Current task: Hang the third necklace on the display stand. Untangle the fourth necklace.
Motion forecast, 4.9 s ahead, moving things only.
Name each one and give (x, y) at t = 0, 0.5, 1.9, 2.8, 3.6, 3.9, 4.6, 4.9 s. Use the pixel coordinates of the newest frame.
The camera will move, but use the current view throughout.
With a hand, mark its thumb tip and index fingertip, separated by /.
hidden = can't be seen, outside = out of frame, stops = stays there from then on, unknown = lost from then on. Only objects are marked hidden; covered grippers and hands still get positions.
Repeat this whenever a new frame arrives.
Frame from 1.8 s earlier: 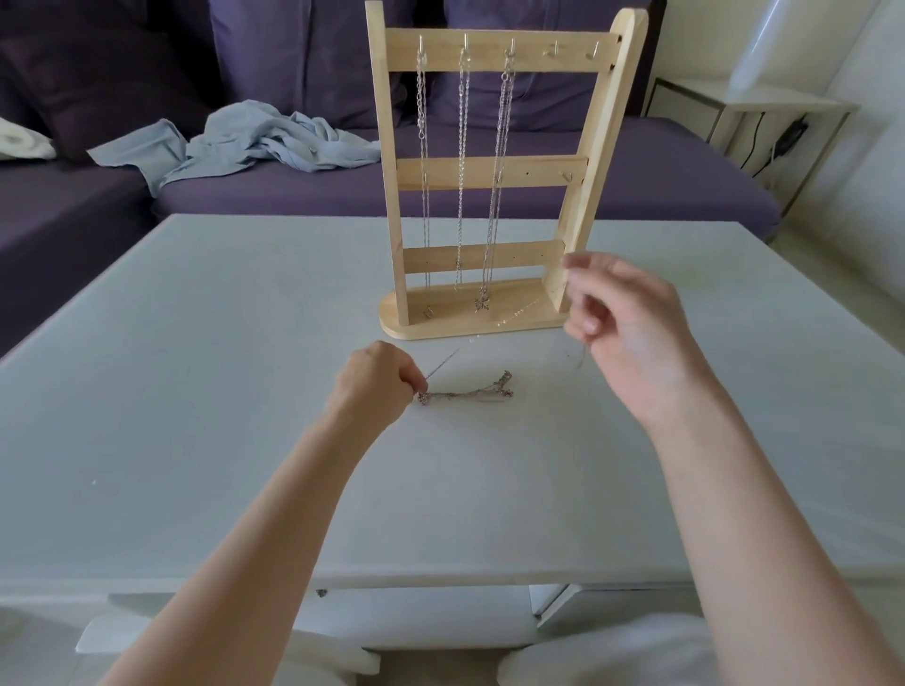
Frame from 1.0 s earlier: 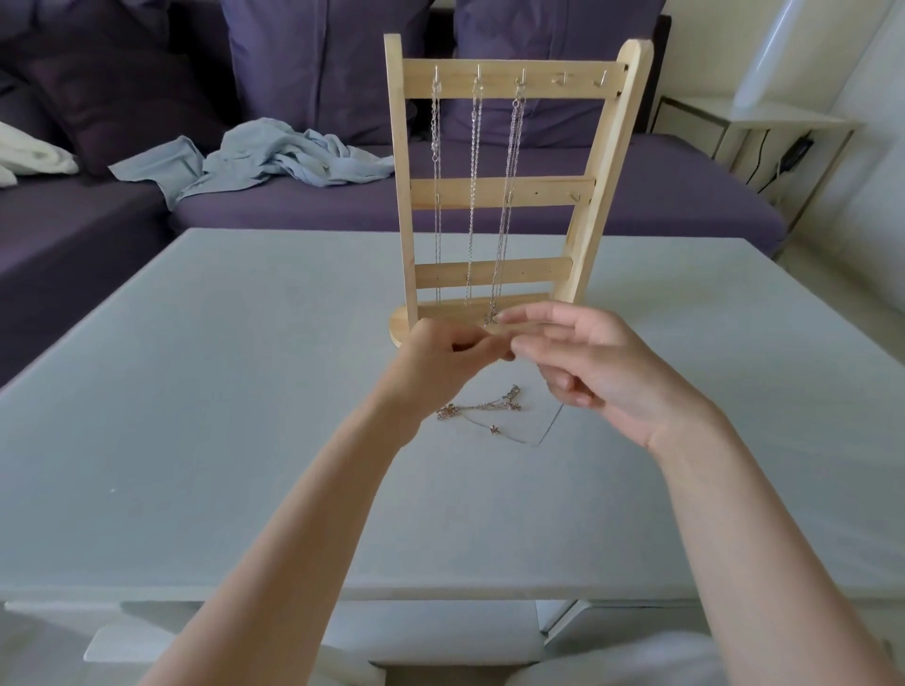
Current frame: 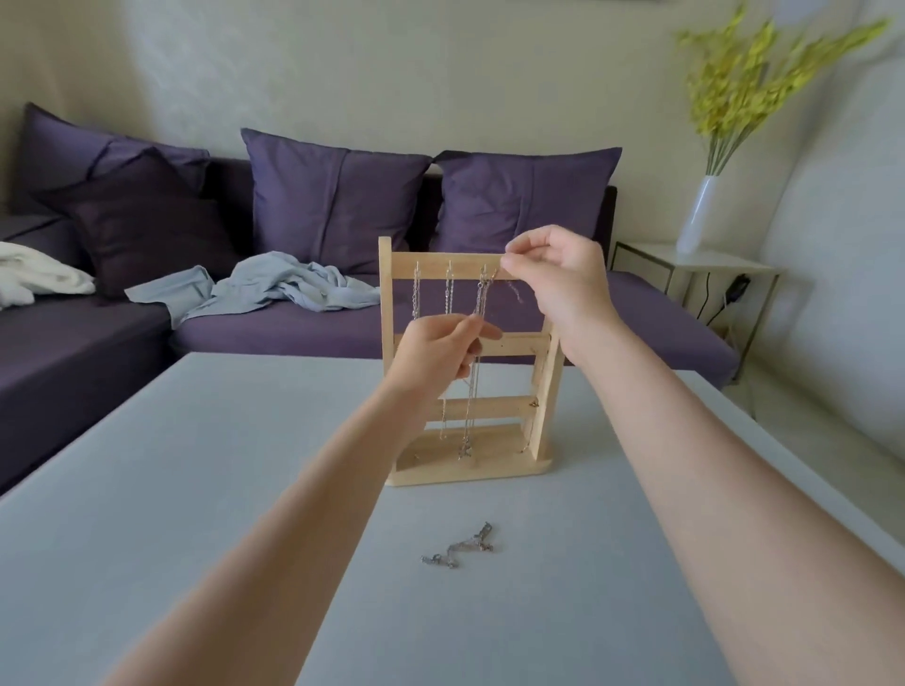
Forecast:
thin rose-gold chain necklace: (489, 287) (494, 288) (504, 343) stops
silver necklace with bar pendant: (462, 546) (462, 546) (462, 546) (462, 546) (463, 556) (468, 526) (466, 488) (458, 494)
left hand: (475, 314)/(503, 335) (475, 313)/(499, 330) (476, 430)/(491, 441) (480, 428)/(493, 439) (426, 551)/(439, 546) (446, 553)/(449, 526) (436, 477)/(461, 483) (453, 481)/(465, 488)
right hand: (507, 258)/(506, 253) (530, 243)/(518, 242) (506, 416)/(500, 426) (500, 415)/(496, 423) (491, 550)/(480, 553) (477, 511)/(475, 516) (472, 488)/(465, 478) (463, 482)/(462, 480)

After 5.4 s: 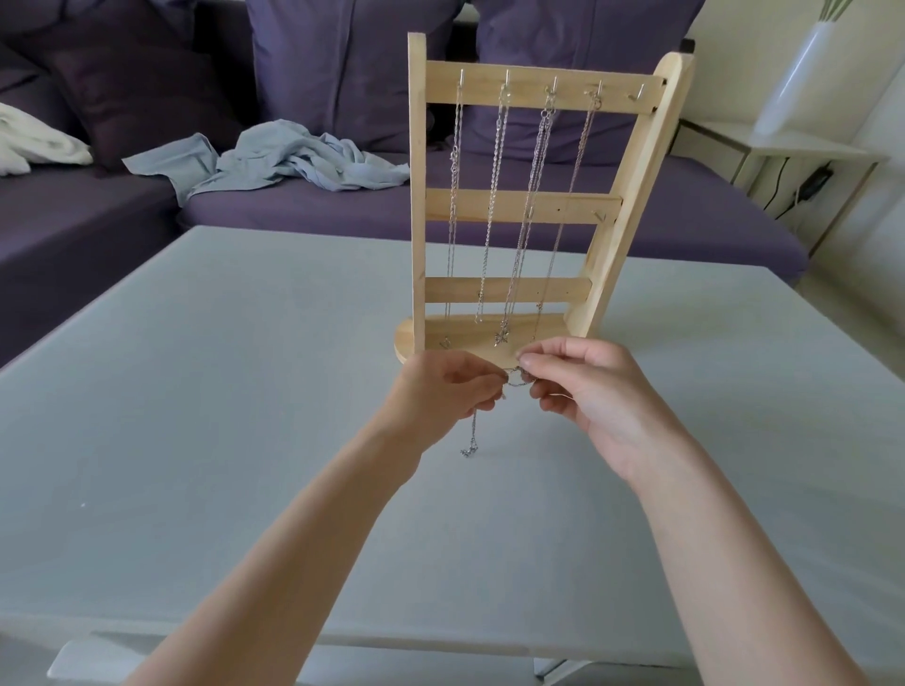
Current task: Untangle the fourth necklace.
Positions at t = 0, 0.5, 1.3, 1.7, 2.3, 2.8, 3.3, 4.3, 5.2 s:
silver necklace with bar pendant: (506, 382) (502, 382) (512, 393) (519, 400) (502, 392) (512, 381) (509, 381) (534, 377) (507, 401)
left hand: (497, 380)/(509, 379) (489, 362)/(499, 350) (507, 371)/(517, 373) (507, 371)/(524, 388) (514, 363)/(516, 374) (508, 339)/(509, 344) (516, 344)/(522, 354) (515, 335)/(519, 352) (496, 342)/(506, 357)
right hand: (518, 362)/(513, 360) (508, 376)/(498, 379) (514, 371)/(509, 380) (513, 373)/(523, 385) (504, 365)/(510, 380) (525, 345)/(550, 360) (514, 350)/(518, 364) (528, 339)/(522, 347) (508, 376)/(509, 369)

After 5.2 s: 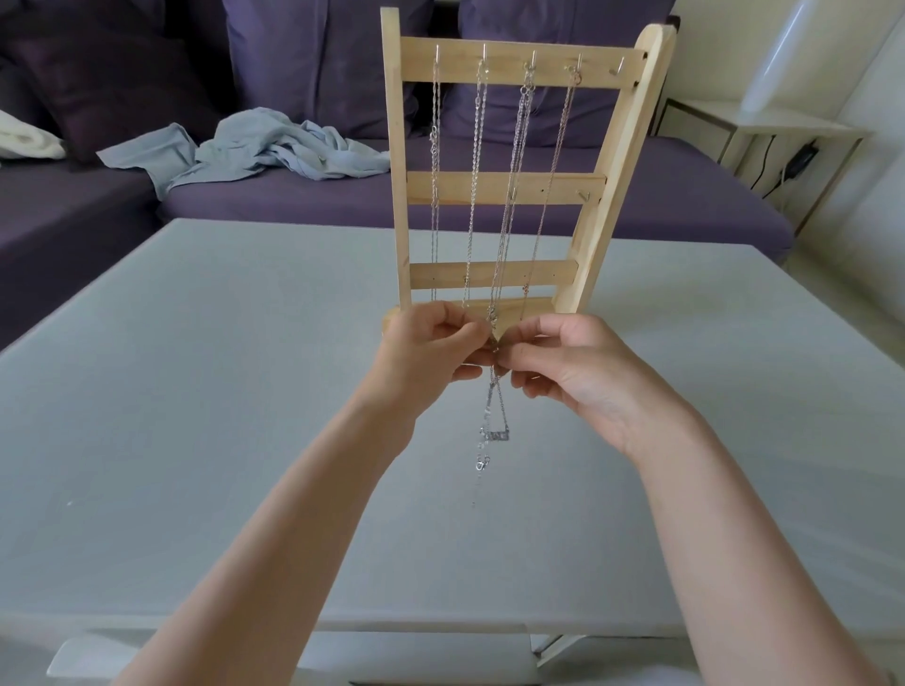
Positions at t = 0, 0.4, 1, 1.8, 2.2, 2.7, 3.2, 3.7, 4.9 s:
silver necklace with bar pendant: (495, 385) (504, 380) (503, 386) (499, 388) (502, 396) (502, 405) (508, 398) (501, 400) (498, 402)
left hand: (481, 326)/(492, 340) (505, 358)/(509, 343) (489, 345)/(494, 345) (494, 338)/(492, 346) (487, 365)/(498, 348) (497, 379)/(507, 363) (494, 369)/(501, 351) (510, 354)/(509, 360) (497, 369)/(501, 358)
right hand: (495, 359)/(495, 351) (503, 356)/(501, 339) (502, 344)/(500, 330) (486, 364)/(489, 368) (494, 371)/(487, 370) (496, 376)/(502, 389) (514, 357)/(519, 372) (503, 355)/(507, 374) (502, 367)/(518, 343)

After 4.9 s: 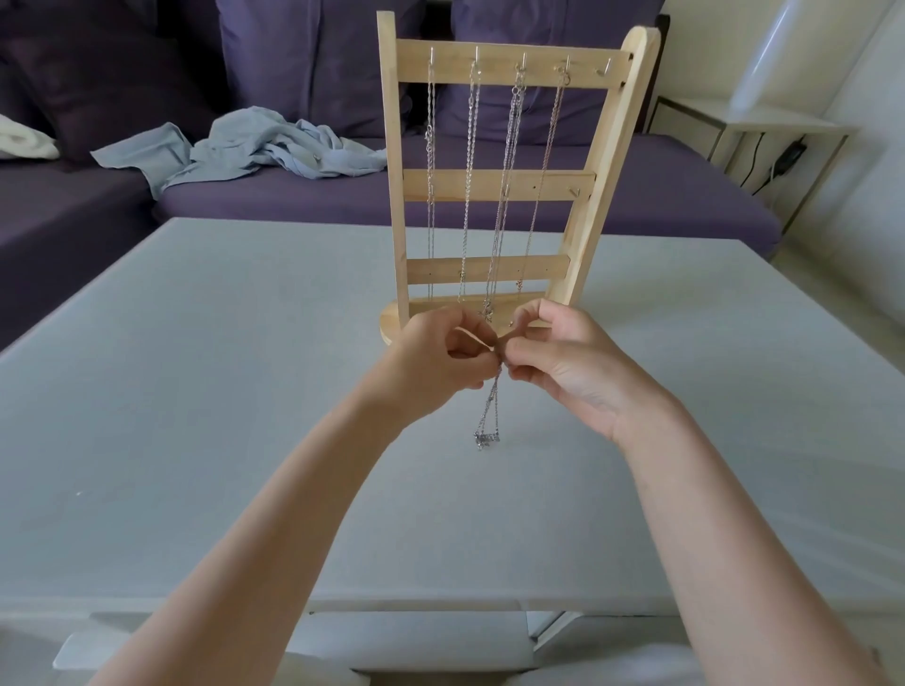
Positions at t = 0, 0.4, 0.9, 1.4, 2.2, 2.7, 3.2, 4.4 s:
silver necklace with bar pendant: (493, 390) (483, 381) (483, 379) (489, 393) (478, 376) (485, 384) (474, 410) (476, 376)
left hand: (492, 359)/(496, 348) (479, 345)/(490, 352) (484, 344)/(486, 334) (492, 375)/(494, 361) (483, 341)/(489, 352) (490, 348)/(495, 365) (482, 370)/(477, 384) (468, 344)/(468, 353)
right hand: (497, 358)/(512, 333) (492, 350)/(510, 325) (486, 349)/(493, 308) (495, 359)/(502, 329) (485, 348)/(495, 319) (493, 352)/(495, 327) (481, 374)/(481, 348) (491, 345)/(484, 356)

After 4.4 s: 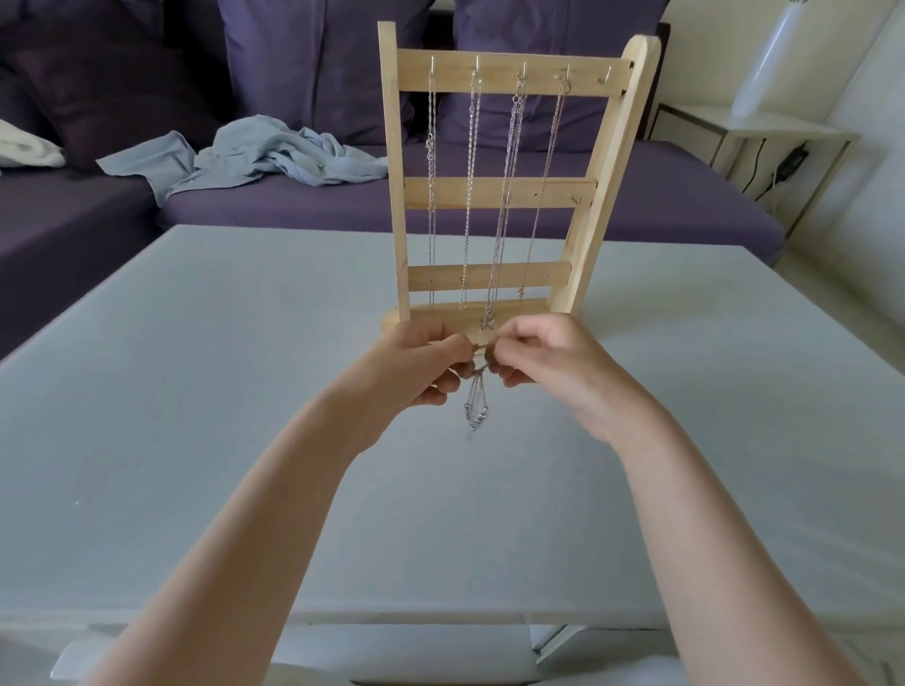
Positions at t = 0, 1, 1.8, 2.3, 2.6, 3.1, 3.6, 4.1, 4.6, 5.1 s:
silver necklace with bar pendant: (477, 385) (478, 375) (470, 382) (466, 381) (471, 374) (485, 380) (484, 375) (490, 382) (486, 373) (474, 367)
left hand: (468, 352)/(468, 361) (469, 330)/(465, 326) (464, 335)/(469, 334) (465, 329)/(466, 325) (462, 342)/(471, 339) (485, 353)/(485, 345) (472, 345)/(478, 346) (484, 351)/(490, 360) (479, 352)/(491, 369) (466, 337)/(483, 350)
right hand: (492, 353)/(484, 364) (477, 341)/(478, 339) (463, 363)/(471, 378) (464, 349)/(462, 362) (465, 344)/(472, 355) (480, 336)/(480, 349) (477, 352)/(476, 352) (481, 355)/(484, 360) (482, 358)/(476, 370) (470, 338)/(481, 318)

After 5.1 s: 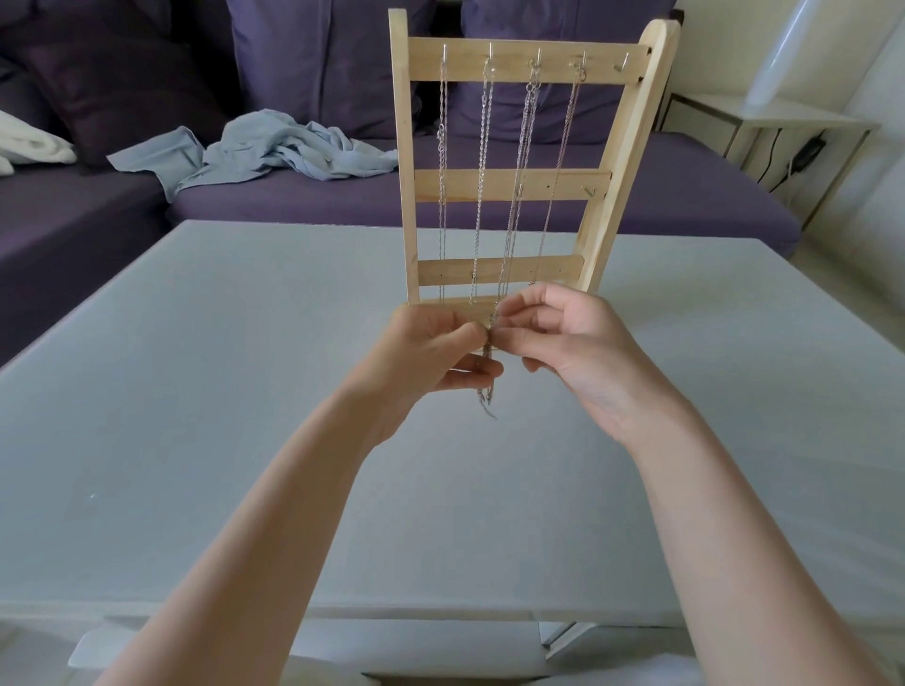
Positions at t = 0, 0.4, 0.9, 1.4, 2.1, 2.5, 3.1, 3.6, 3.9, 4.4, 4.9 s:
silver necklace with bar pendant: (486, 362) (496, 375) (509, 371) (503, 368) (508, 411) (502, 386) (507, 377) (508, 387) (483, 369) (489, 371) (502, 368)
left hand: (478, 332)/(496, 345) (484, 346)/(490, 360) (511, 348)/(501, 338) (500, 350)/(497, 332) (492, 383)/(507, 382) (492, 350)/(503, 368) (505, 355)/(513, 374) (508, 388)/(507, 396) (481, 344)/(479, 348) (496, 341)/(477, 330) (498, 351)/(481, 333)
right hand: (483, 333)/(494, 313) (498, 352)/(501, 325) (509, 347)/(513, 331) (500, 346)/(509, 323) (497, 388)/(507, 361) (503, 357)/(498, 337) (509, 351)/(536, 324) (511, 381)/(528, 346) (495, 347)/(491, 336) (492, 351)/(494, 327) (505, 355)/(517, 320)

